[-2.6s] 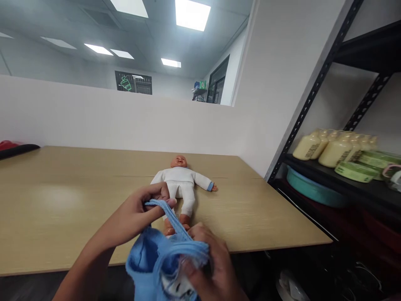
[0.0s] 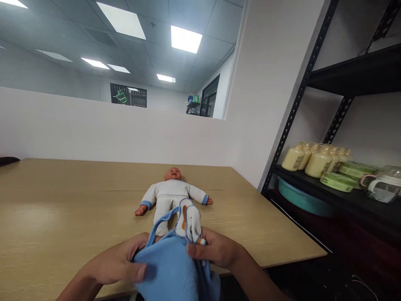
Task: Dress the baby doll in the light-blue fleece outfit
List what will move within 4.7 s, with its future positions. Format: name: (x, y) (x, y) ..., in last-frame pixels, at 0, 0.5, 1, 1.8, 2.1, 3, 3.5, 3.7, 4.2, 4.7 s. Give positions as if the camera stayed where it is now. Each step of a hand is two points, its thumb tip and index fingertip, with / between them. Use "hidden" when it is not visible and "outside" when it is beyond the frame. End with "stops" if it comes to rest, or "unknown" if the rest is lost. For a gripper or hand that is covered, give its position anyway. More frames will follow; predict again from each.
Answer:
light-blue fleece overalls: (174, 263) (166, 254) (160, 264) (168, 261) (169, 261) (169, 247) (173, 236) (171, 234) (162, 230) (171, 234)
left hand: (147, 268)/(165, 252) (148, 239)/(165, 239) (144, 272)/(163, 266) (154, 243)/(155, 230) (156, 243)/(156, 234) (161, 242)/(160, 230) (155, 230)/(161, 222) (153, 225)/(160, 217) (148, 206)/(151, 204) (169, 229)/(174, 204)
right hand: (184, 253)/(179, 249) (173, 244)/(163, 227) (163, 298)/(152, 263) (163, 245)/(165, 228) (163, 246)/(166, 232) (171, 243)/(166, 232) (163, 245)/(164, 215) (163, 220)/(166, 216) (184, 211)/(184, 219) (180, 219)/(180, 222)

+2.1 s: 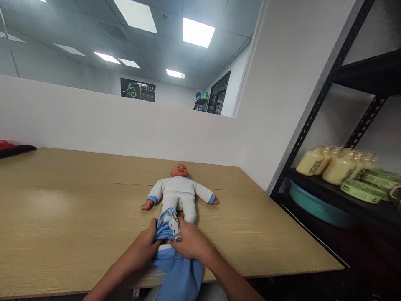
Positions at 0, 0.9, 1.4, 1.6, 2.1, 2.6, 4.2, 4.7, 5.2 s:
light-blue fleece overalls: (174, 259) (175, 246) (179, 235) (177, 232) (168, 227) (177, 233) (186, 234) (188, 239) (197, 239)
left hand: (161, 240)/(162, 231) (167, 240)/(166, 227) (161, 227)/(168, 220) (159, 222)/(166, 214) (155, 202)/(158, 200) (175, 228)/(181, 202) (192, 229)/(193, 228) (196, 227)/(194, 229) (190, 240)/(198, 226)
right hand: (169, 244)/(172, 230) (177, 241)/(172, 230) (170, 243)/(171, 213) (170, 218)/(173, 214) (192, 210)/(190, 218) (187, 219)/(186, 221) (188, 244)/(186, 235) (202, 241)/(195, 238) (199, 247)/(200, 238)

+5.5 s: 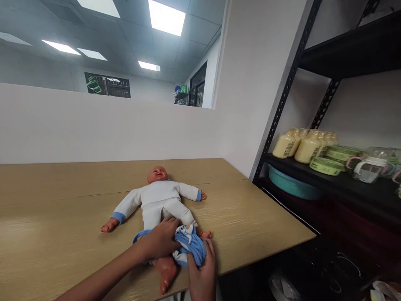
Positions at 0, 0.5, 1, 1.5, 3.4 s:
light-blue fleece overalls: (188, 244) (185, 250) (182, 240) (184, 234) (157, 224)
baby doll in white suit: (160, 201) (162, 199) (158, 199) (160, 200) (156, 190)
left hand: (179, 246)/(183, 235) (181, 251)/(186, 221) (179, 246)/(188, 210) unknown
right hand: (191, 253)/(198, 239) (186, 266)/(186, 256) (189, 252)/(187, 246) (193, 232)/(195, 225) (170, 200)/(170, 205)

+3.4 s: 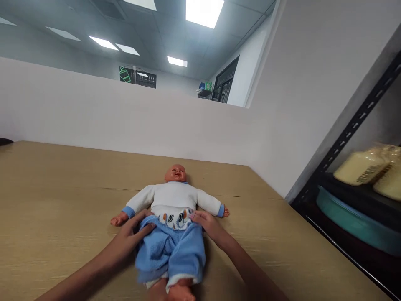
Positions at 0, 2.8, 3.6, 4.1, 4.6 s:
light-blue fleece overalls: (172, 247) (168, 242) (162, 244) (162, 240) (158, 242)
left hand: (158, 223)/(157, 223) (146, 215)/(142, 217) (147, 203)/(146, 203) (147, 203)/(145, 202) (145, 205)/(142, 207)
right hand: (189, 216)/(187, 221) (204, 213)/(198, 211) (195, 210)/(194, 208) (171, 191)/(169, 191) (130, 210)/(127, 205)

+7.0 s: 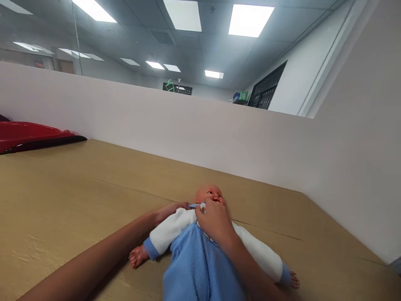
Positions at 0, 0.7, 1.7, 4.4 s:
light-blue fleece overalls: (197, 268) (203, 265) (213, 265) (205, 266)
baby doll in white suit: (200, 224) (203, 220) (204, 216) (195, 215)
right hand: (200, 207)/(203, 208) (207, 213)/(211, 222) (267, 289)/(261, 241) (233, 222)/(231, 224)

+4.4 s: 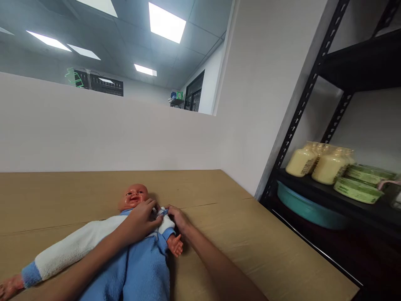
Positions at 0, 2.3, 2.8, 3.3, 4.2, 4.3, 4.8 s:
light-blue fleece overalls: (135, 268) (144, 260) (142, 266) (134, 271) stops
baby doll in white suit: (122, 224) (144, 220) (143, 224) (143, 232) (144, 232) stops
left hand: (163, 215)/(158, 216) (157, 208)/(154, 208) (161, 206)/(156, 209) unknown
right hand: (165, 213)/(164, 215) (187, 225)/(179, 210) unknown

